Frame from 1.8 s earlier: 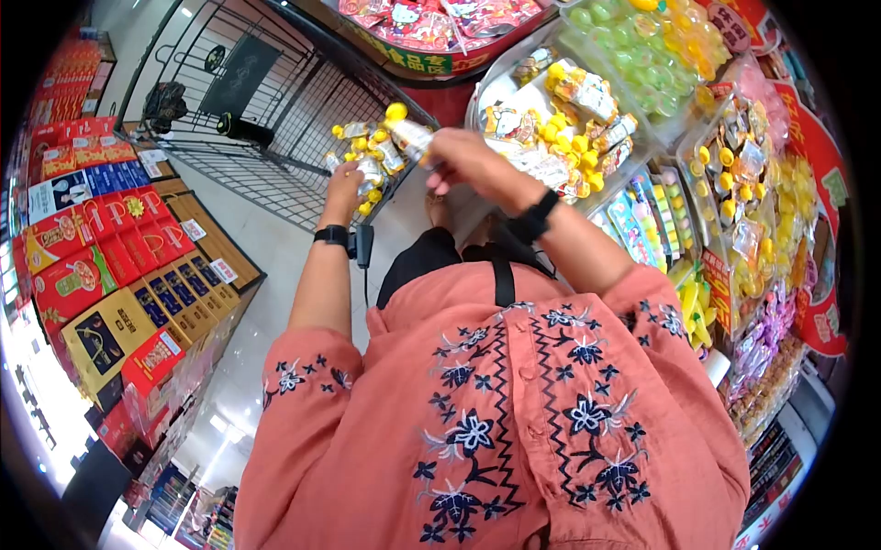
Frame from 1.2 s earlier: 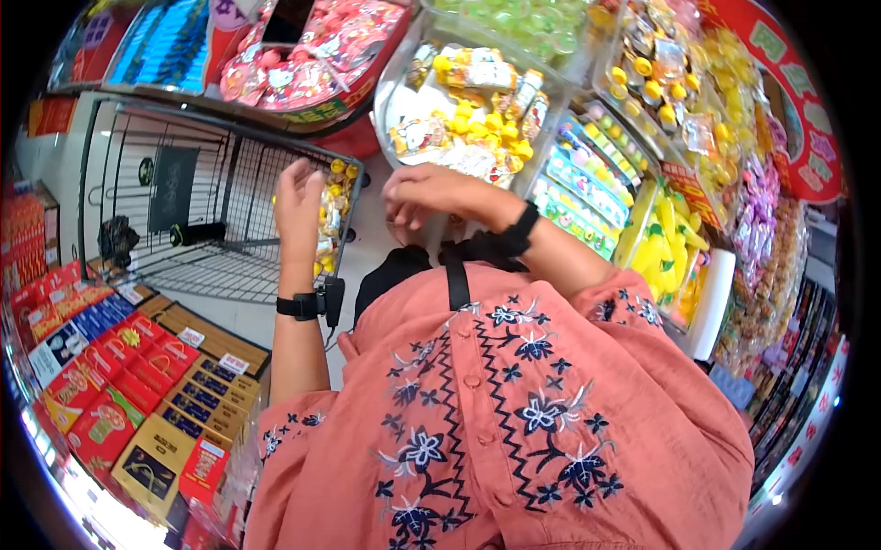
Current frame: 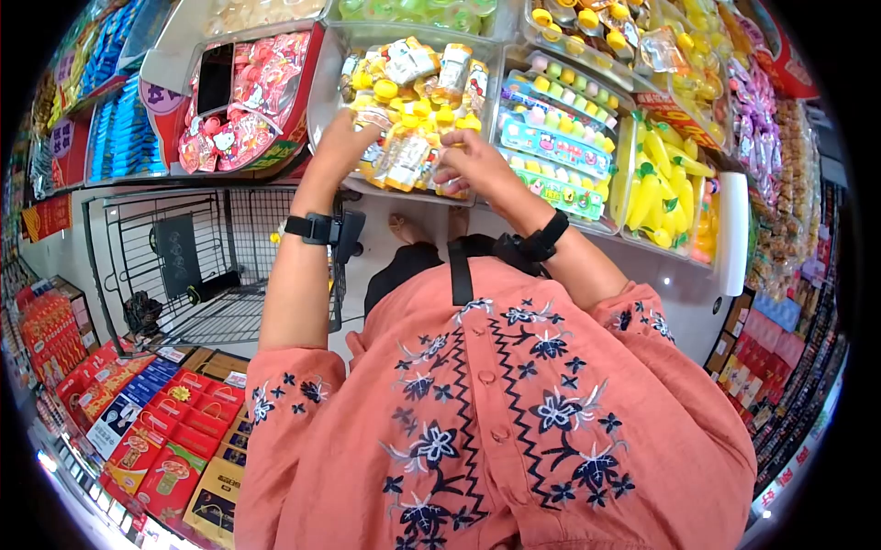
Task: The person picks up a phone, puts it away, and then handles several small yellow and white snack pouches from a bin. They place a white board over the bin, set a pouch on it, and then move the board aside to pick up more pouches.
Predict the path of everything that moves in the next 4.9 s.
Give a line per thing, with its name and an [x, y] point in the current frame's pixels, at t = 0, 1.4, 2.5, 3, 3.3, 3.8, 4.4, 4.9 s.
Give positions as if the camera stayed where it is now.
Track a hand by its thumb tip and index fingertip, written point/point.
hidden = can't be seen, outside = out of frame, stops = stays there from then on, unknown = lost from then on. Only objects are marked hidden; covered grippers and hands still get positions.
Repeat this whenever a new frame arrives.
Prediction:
bunch of yellow and white snack pouches: [402, 148] [413, 148] [291, 248] hidden hidden hidden hidden hidden
left hand: [380, 127]/[361, 125] [417, 137]/[412, 136] [298, 257]/[295, 255] [305, 147]/[289, 130] [401, 59]/[357, 43] [407, 75]/[373, 81] [409, 71]/[398, 87] [414, 67]/[402, 72]
right hand: [440, 153]/[443, 146] [433, 138]/[448, 134] [293, 265]/[299, 254] [406, 116]/[406, 112] [453, 85]/[474, 73] [430, 83]/[451, 64] [441, 73]/[465, 69] [438, 69]/[463, 70]

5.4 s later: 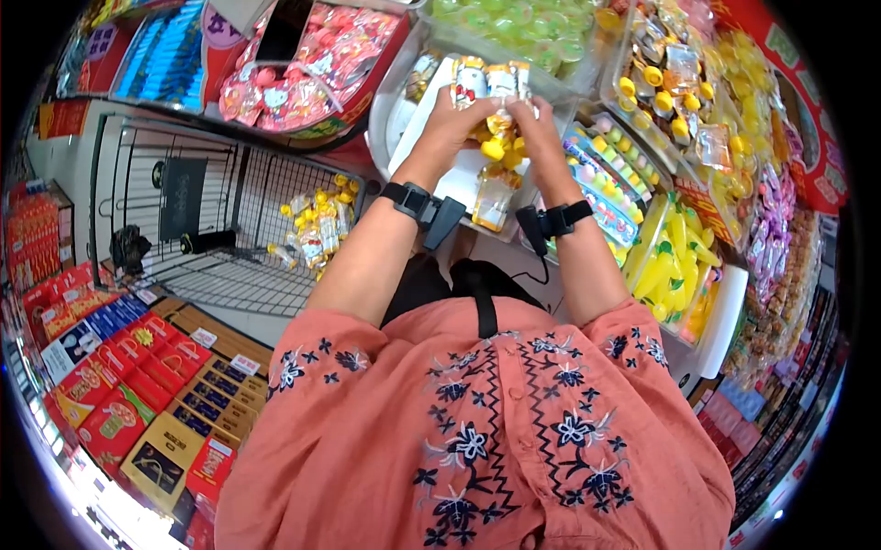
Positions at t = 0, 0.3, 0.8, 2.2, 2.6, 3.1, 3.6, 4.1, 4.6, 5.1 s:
bunch of yellow and white snack pouches: [491, 99] [419, 91] [301, 221] hidden hidden hidden hidden hidden hidden hidden
yellow-capped snack pouch: [494, 197] [494, 197] [494, 197] [493, 202] [492, 197] [490, 178] [496, 179] [502, 171] [363, 200] [318, 230]
yellow-capped snack pouch: [420, 77] [420, 77] [420, 77] [424, 69] [416, 69] [419, 66] [420, 59] [443, 39] [282, 197] [289, 241]
left hand: [497, 100]/[476, 89] [411, 116]/[384, 92] [288, 237]/[288, 225] [433, 80]/[421, 80] [418, 72]/[415, 87] [426, 75]/[413, 80] [430, 70]/[420, 66] [436, 58]/[426, 54] [275, 220]/[271, 218] [303, 259]/[298, 257]
right hand: [513, 101]/[530, 99] [431, 97]/[461, 66] [301, 224]/[315, 193] [500, 163]/[505, 149] [501, 156]/[508, 149] [511, 158]/[517, 152] [516, 163]/[522, 156] [521, 156]/[526, 151] [378, 188]/[385, 181] [334, 251]/[340, 242]

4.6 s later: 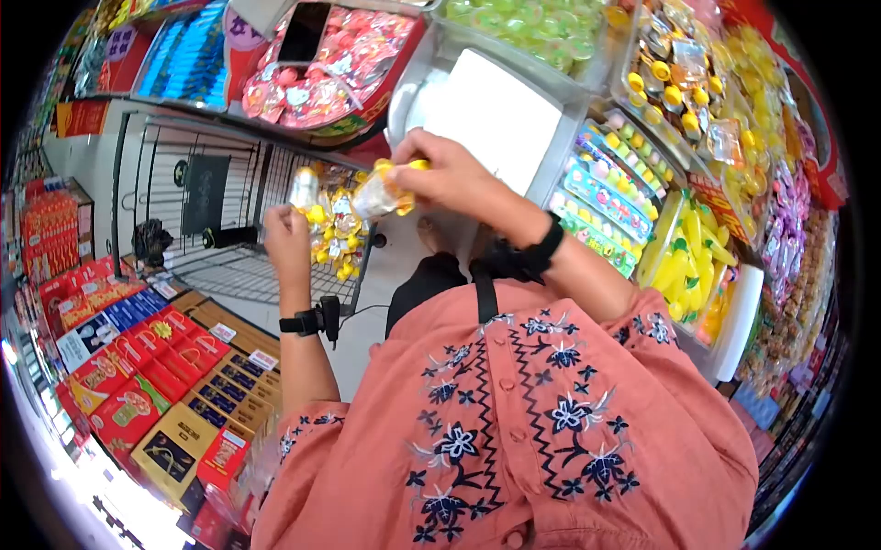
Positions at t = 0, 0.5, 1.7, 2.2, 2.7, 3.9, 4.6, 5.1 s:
white square board with a corner hole: [491, 126] [491, 126] [468, 102] [393, 59] [533, 59] [609, 98] [531, 119] [494, 128]
yellow-capped snack pouch: [381, 191] [337, 225] hidden hidden hidden hidden hidden hidden
yellow-capped snack pouch: [304, 191] [308, 237] hidden hidden hidden hidden hidden hidden
white cross-shaped support: hidden hidden hidden [523, 146] [523, 146] [505, 129] hidden hidden
left hand: [297, 212]/[293, 210] [323, 252]/[319, 250] [417, 89]/[410, 93] [316, 122]/[329, 104] [476, 123]/[481, 112] [497, 138]/[498, 113] [458, 120]/[439, 112] [505, 171]/[486, 133]
right hand: [395, 178]/[402, 172] [354, 243]/[359, 235] [586, 210]/[571, 206] [614, 181]/[596, 175] [626, 124]/[601, 113] [672, 161]/[657, 149] [618, 161]/[603, 159] [552, 144]/[546, 152]

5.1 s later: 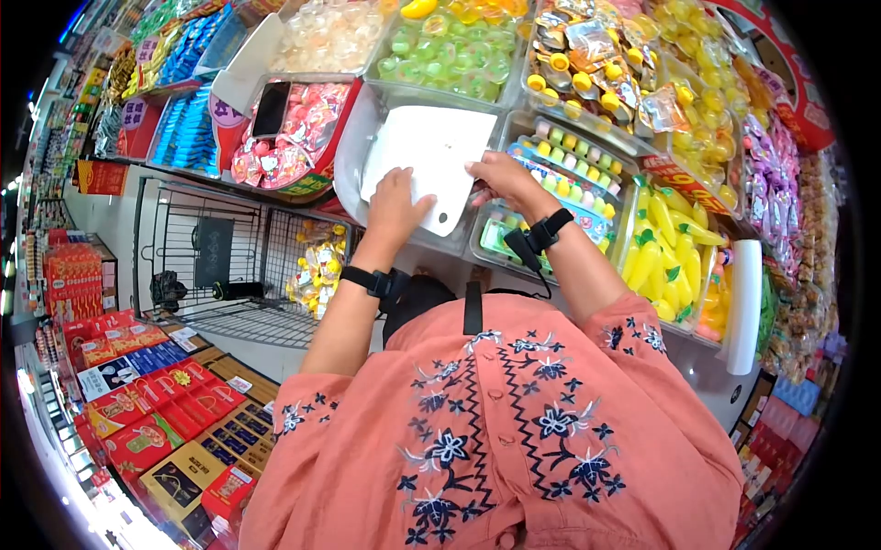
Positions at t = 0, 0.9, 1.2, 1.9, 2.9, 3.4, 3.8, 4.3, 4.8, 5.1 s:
white square board with a corner hole: [428, 165] [432, 163] [431, 162] [431, 160] [434, 163] [432, 152] [408, 163] [418, 168] stops
left hand: [429, 198]/[408, 168] [431, 198]/[403, 173] [430, 200]/[402, 183] [463, 203]/[464, 166] [415, 189]/[407, 198] [394, 179]/[390, 175] [346, 168]/[330, 148] [364, 147]/[370, 134] [374, 152]/[372, 136] [397, 202]/[396, 156]
right hand: [465, 164]/[466, 174] [482, 187]/[490, 178] [482, 189]/[490, 184] [482, 189]/[489, 195] [487, 180]/[492, 186] [485, 160]/[484, 155] [505, 154]/[508, 143] [458, 195]/[467, 185] [433, 209]/[437, 197] [426, 223]/[432, 215]

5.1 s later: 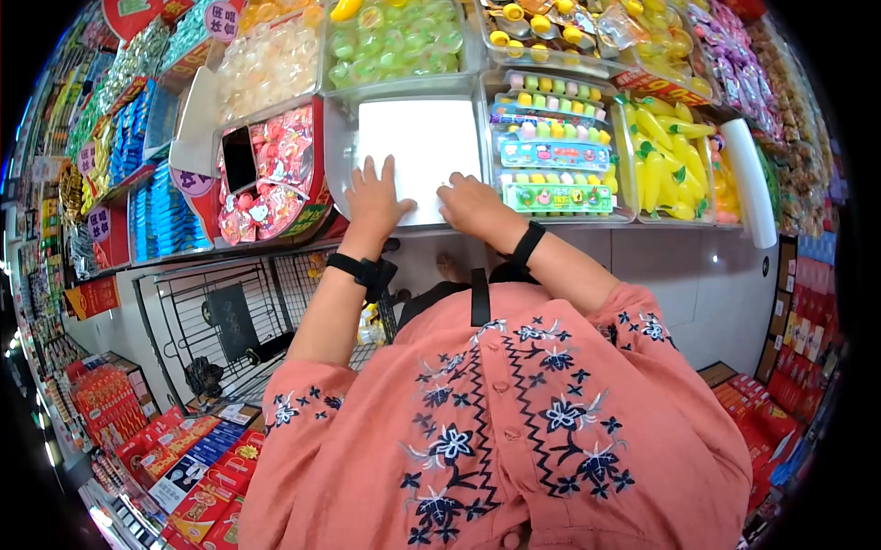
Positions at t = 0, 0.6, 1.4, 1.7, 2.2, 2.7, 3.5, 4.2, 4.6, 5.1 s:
left hand: [406, 202]/[387, 156] [409, 211]/[387, 167] [377, 207]/[370, 188] [374, 212]/[367, 169] [376, 211]/[370, 167] [375, 205]/[369, 168] [369, 226]/[347, 214] [370, 315]/[371, 315] [353, 291]/[353, 287] [349, 229]/[335, 227]
right hand: [445, 210]/[447, 201] [447, 218]/[450, 210] [452, 210]/[452, 208] [456, 209]/[455, 208] [457, 209]/[454, 206] [456, 214]/[458, 207] [441, 211]/[439, 201] [387, 246]/[385, 234] [386, 243]/[380, 238] [386, 242]/[373, 236]

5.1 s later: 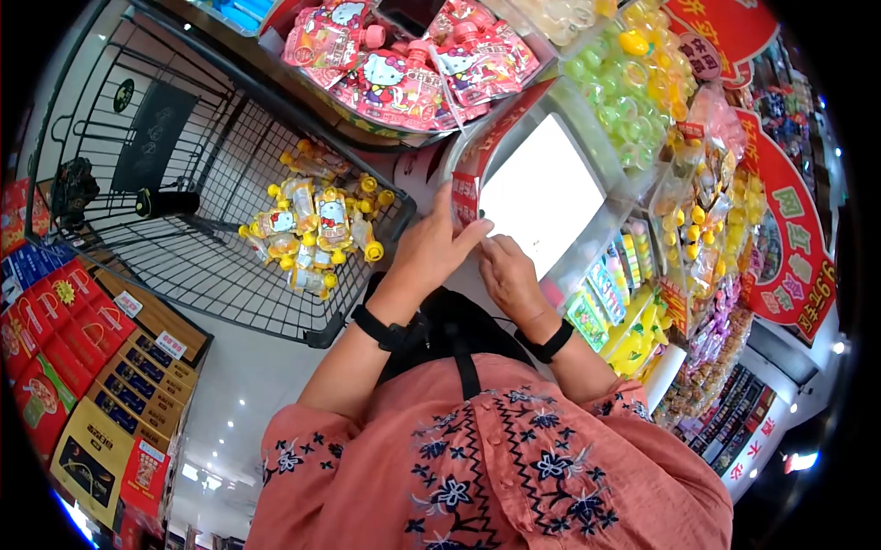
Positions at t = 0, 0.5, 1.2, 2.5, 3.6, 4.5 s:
left hand: [485, 224]/[442, 185] [479, 202]/[463, 166] [476, 195]/[458, 173] [363, 263]/[382, 224] [382, 250]/[376, 229] [384, 262]/[376, 235]
right hand: [485, 260]/[479, 242] [491, 261]/[486, 240] [480, 259]/[484, 251] [504, 228]/[499, 214] [480, 254]/[481, 231] [436, 268]/[460, 225]

